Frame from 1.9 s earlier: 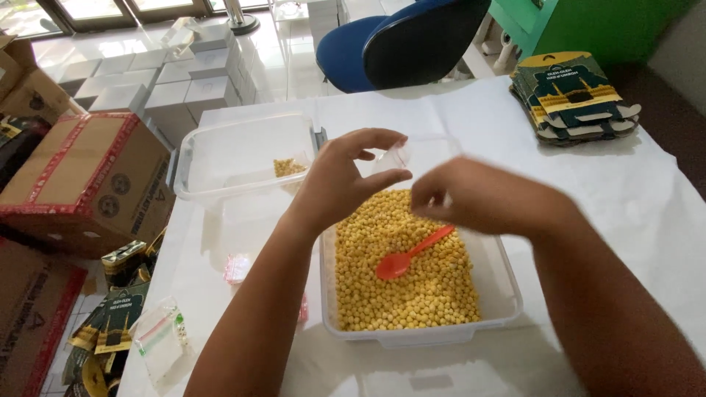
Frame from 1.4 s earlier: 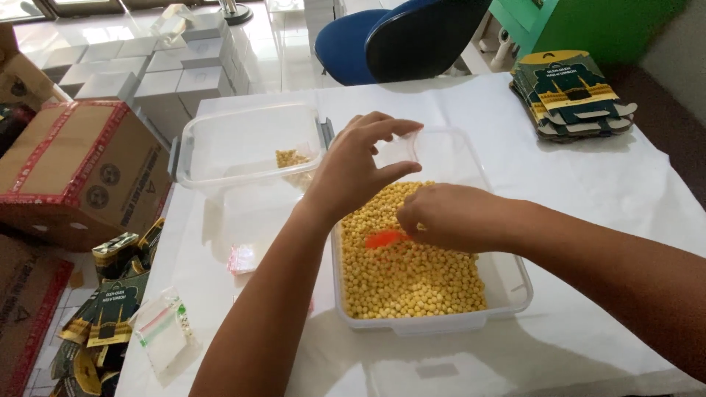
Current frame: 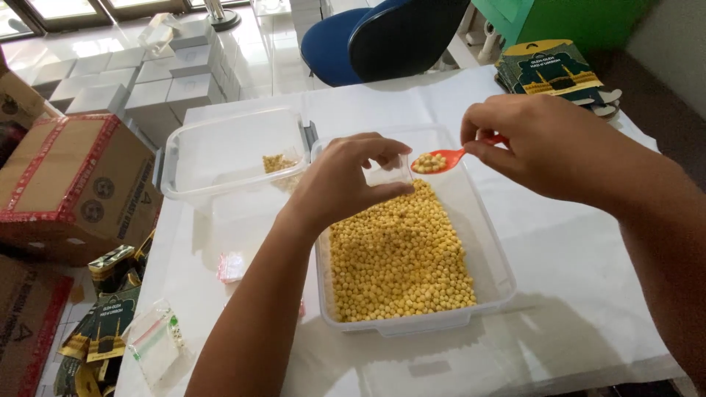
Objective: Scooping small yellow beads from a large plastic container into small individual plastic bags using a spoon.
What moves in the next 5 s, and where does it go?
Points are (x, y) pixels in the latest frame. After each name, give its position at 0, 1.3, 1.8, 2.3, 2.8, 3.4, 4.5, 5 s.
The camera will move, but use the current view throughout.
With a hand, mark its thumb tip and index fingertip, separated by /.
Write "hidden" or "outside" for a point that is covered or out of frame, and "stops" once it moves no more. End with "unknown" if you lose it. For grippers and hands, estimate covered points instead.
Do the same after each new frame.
red plastic spoon: (455, 156) (423, 168) (401, 160) (393, 260) (430, 201) (451, 158) (402, 225) (407, 225)
small clear zip bag: (392, 172) (387, 176) (377, 170) (376, 138) (382, 150) (391, 172) (381, 146) (362, 140)
left hand: (416, 192)/(410, 156) (413, 196)/(411, 162) (405, 181)/(406, 156) (394, 138)/(386, 111) (405, 165)/(399, 132) (418, 191)/(408, 160) (390, 145)/(392, 117) (373, 128)/(378, 111)
right hand: (472, 147)/(477, 152) (451, 147)/(461, 160) (432, 144)/(431, 143) (408, 244)/(410, 253) (447, 198)/(445, 205) (474, 149)/(483, 155) (420, 209)/(418, 214) (427, 212)/(416, 220)

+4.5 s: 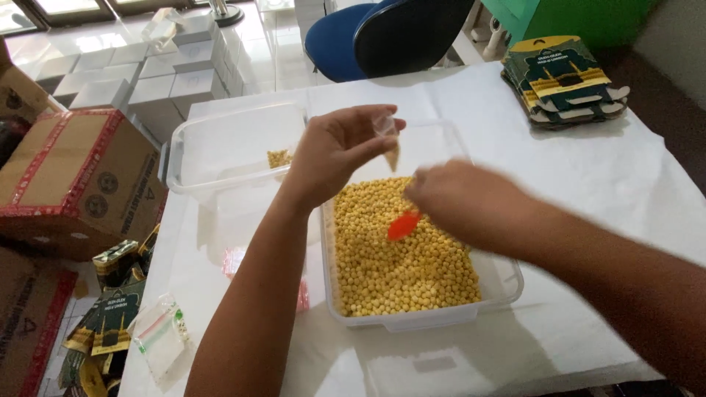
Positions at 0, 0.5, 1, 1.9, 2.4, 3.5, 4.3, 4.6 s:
red plastic spoon: (408, 221) (414, 221) (478, 139) (466, 145) (467, 133) (413, 233) stops
small clear zip bag: (388, 141) (369, 135) (394, 165) (396, 170) (397, 165) (394, 159) (398, 161) (387, 146)
left hand: (398, 140)/(400, 113) (381, 123)/(386, 106) (418, 187)/(411, 151) (424, 191)/(414, 155) (421, 187)/(410, 153) (395, 134)/(393, 134) (391, 136)/(392, 139) (385, 146)/(381, 119)
right hand: (426, 205)/(424, 210) (433, 208)/(422, 215) (503, 132)/(504, 136) (486, 136)/(501, 142) (498, 122)/(518, 131) (410, 133)/(414, 142) (391, 135)/(405, 144) (401, 125)/(408, 131)

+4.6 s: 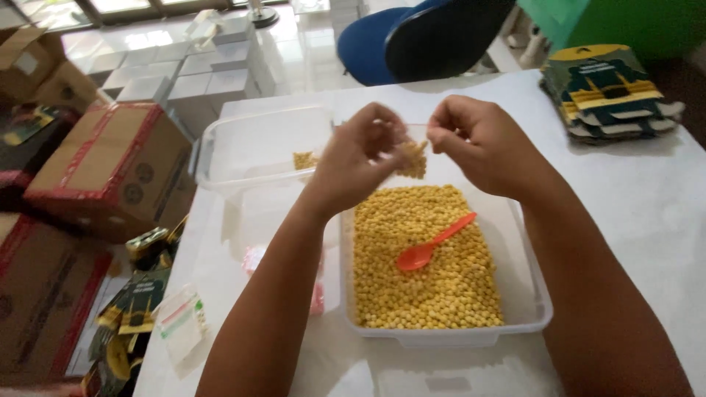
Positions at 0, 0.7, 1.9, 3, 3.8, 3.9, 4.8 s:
small clear zip bag: (411, 153) (306, 163) (306, 163) hidden hidden hidden hidden
small clear zip bag: hidden hidden (283, 304) (405, 141) (416, 158) stops
left hand: (409, 155)/(406, 127) (299, 141)/(288, 121) (274, 323)/(270, 323) (390, 128)/(394, 95) (419, 140)/(410, 163) (416, 137)/(405, 157) (412, 143)/(407, 154)
right hand: (427, 133)/(434, 140) (407, 161)/(422, 170) (406, 172)/(421, 179) (419, 141)/(411, 133) (408, 161)/(416, 131) (409, 148)/(427, 151) (419, 151)/(427, 158)

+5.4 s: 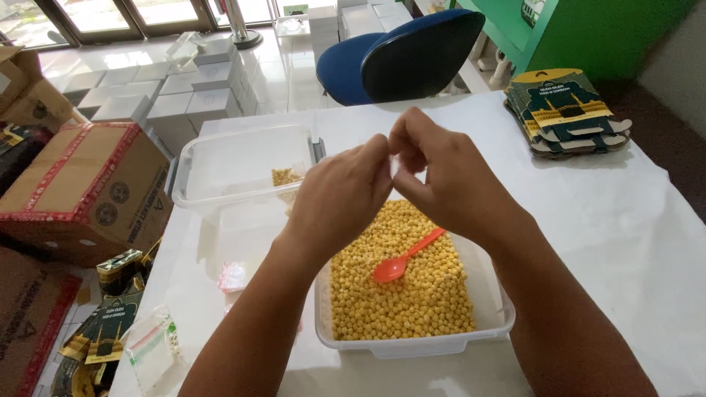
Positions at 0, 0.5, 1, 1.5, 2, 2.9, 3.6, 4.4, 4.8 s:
red plastic spoon: (408, 256) (408, 256) (408, 256) (408, 256) (408, 256) (402, 262) (382, 243) (434, 216) (452, 174)
small clear zip bag: (393, 168) (385, 166) (393, 155) (391, 164) (395, 169) (384, 164) (377, 161) (380, 174) (384, 191)
left hand: (390, 160)/(383, 169) (395, 174)/(383, 151) (399, 173)/(404, 125) (403, 174)/(400, 133) (411, 188)/(409, 147) (396, 179)/(393, 149) (391, 176)/(390, 142) (396, 184)/(392, 163) (405, 213)/(400, 180)
right hand: (400, 171)/(399, 158) (398, 158)/(400, 166) (390, 157)/(411, 170) (391, 156)/(411, 170) (404, 162)/(427, 177) (412, 248)/(402, 240) (393, 231)/(396, 240) (438, 216)/(469, 219) (461, 169)/(482, 171)

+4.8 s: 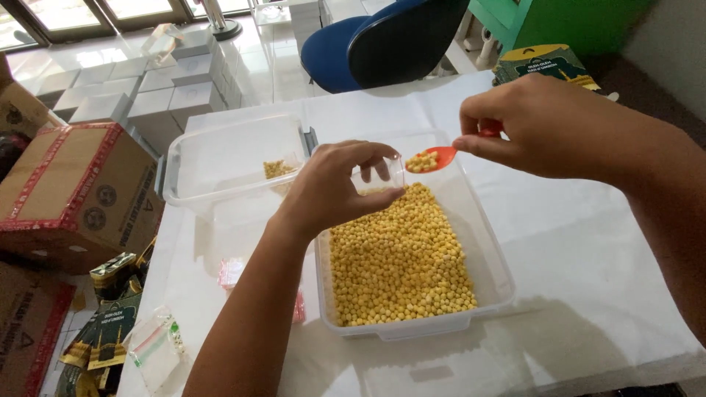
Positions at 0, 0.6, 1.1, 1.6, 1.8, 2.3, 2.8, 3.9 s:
red plastic spoon: (449, 153) (436, 155) (398, 168) (428, 176) (394, 243) (395, 228) (454, 148) (425, 155)
small clear zip bag: (383, 174) (381, 174) (368, 176) (367, 155) (362, 147) (354, 136) (374, 163) (374, 179)
left hand: (405, 194)/(398, 162) (402, 192)/(396, 164) (401, 193)/(404, 163) (380, 148)/(381, 139) (369, 132)/(372, 120) (363, 134)/(366, 118) (394, 177)/(392, 152) (404, 195)/(398, 167)
right hand: (459, 147)/(479, 148) (440, 148)/(475, 150) (433, 157)/(422, 160) (466, 158)/(469, 176) (412, 230)/(419, 239) (408, 212)/(408, 221) (473, 139)/(481, 144) (440, 143)/(458, 148)

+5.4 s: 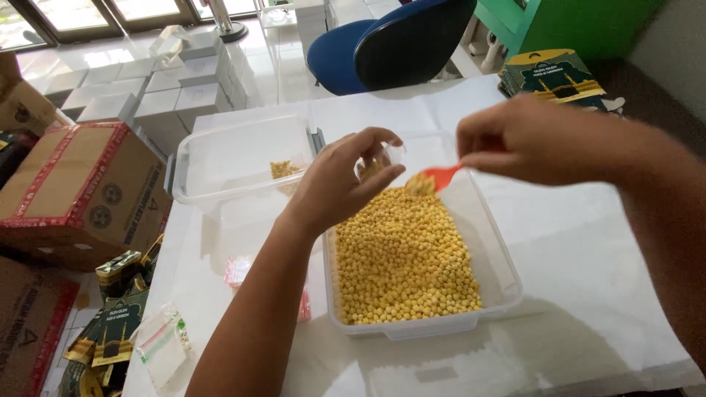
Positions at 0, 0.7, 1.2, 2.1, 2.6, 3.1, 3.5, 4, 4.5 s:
red plastic spoon: (448, 173) (448, 146) (448, 149) (439, 148) (432, 213) (415, 246) stops
small clear zip bag: (375, 163) (385, 173) (382, 173) (383, 170) (384, 158) (381, 155) (395, 168) (395, 164) (398, 175)
left hand: (402, 170)/(398, 148) (409, 188)/(402, 160) (408, 186)/(402, 160) (407, 181)/(401, 158) (393, 158)/(392, 142) (397, 170)/(387, 139) (403, 159)/(394, 142) (383, 142)/(386, 145) (387, 149)/(390, 157)
right hand: (463, 167)/(476, 174) (467, 138)/(482, 147) (465, 140)/(483, 150) (453, 139)/(475, 145) (450, 201)/(451, 204) (419, 143)/(407, 143) (397, 139)/(404, 145) (398, 141)/(399, 149) (391, 148)/(395, 158)

